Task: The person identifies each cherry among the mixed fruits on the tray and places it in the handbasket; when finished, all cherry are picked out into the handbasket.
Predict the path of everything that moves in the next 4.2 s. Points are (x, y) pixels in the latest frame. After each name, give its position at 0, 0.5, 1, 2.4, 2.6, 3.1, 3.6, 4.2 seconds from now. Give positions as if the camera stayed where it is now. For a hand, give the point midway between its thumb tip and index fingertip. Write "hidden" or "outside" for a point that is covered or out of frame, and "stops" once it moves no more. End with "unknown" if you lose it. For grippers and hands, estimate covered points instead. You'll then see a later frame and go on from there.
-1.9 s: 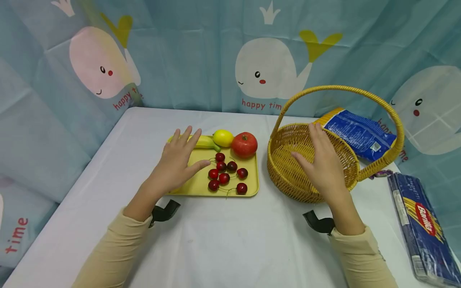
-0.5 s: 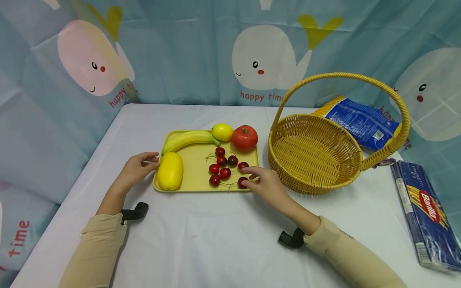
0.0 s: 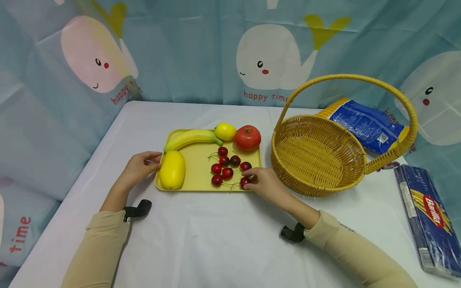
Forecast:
dark red cherry: (245, 182) (245, 183) (245, 180) (308, 143) (308, 150) (307, 160) (304, 169) (301, 170)
right hand: (238, 182) (237, 184) (237, 181) (302, 142) (303, 149) (302, 160) (298, 169) (298, 164)

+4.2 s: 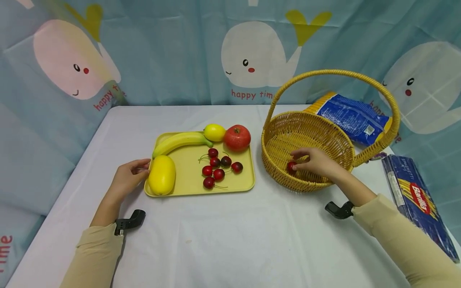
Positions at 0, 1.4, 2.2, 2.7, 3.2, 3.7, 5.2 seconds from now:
dark red cherry: (209, 183) (209, 183) (209, 183) (209, 184) (209, 186) (208, 184) (285, 137)
right hand: (288, 162) (213, 170) (199, 180) (200, 184) (198, 189) (198, 186) (278, 137)

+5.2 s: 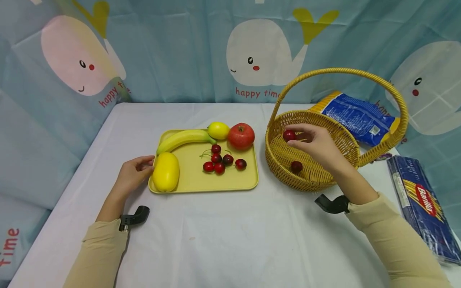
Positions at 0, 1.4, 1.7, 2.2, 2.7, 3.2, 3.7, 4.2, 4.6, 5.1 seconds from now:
dark red cherry: (290, 136) (305, 158) stops
right hand: (283, 135) (300, 158) (299, 159) (299, 159) (301, 150) (279, 136) (243, 145) (227, 157) (229, 159) (230, 165)

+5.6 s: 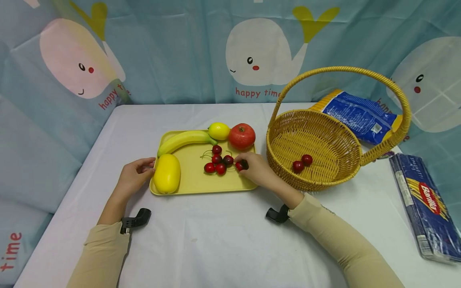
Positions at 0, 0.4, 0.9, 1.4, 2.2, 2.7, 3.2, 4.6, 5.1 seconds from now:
dark red cherry: (241, 166) (239, 168) (256, 143) (294, 116) (299, 118) (292, 132) (290, 137) (299, 149) (299, 149)
right hand: (232, 168) (230, 169) (249, 144) (287, 116) (294, 118) (287, 132) (286, 137) (271, 130) (230, 147)

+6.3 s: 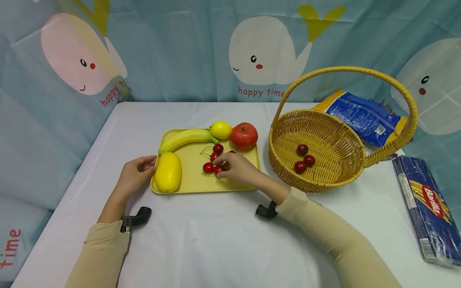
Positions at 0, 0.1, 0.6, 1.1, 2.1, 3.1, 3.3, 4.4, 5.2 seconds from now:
bright red cherry: (218, 170) (218, 172) (219, 172) (219, 173) (247, 145) (303, 138) (300, 143) (298, 153) (297, 156)
right hand: (209, 172) (209, 174) (210, 176) (210, 176) (238, 146) (296, 138) (294, 142) (293, 155) (293, 152)

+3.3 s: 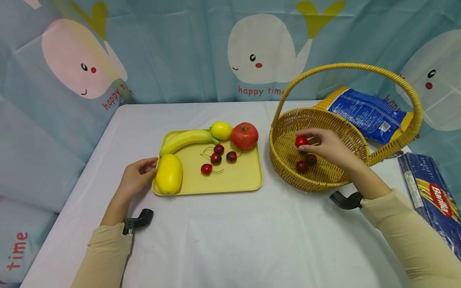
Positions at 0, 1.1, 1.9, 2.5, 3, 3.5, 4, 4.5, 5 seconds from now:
bright red cherry: (301, 142) (299, 152) stops
right hand: (294, 141) (294, 154) (294, 151) (283, 137) (246, 146) (210, 161) (203, 168) (201, 168) (199, 171)

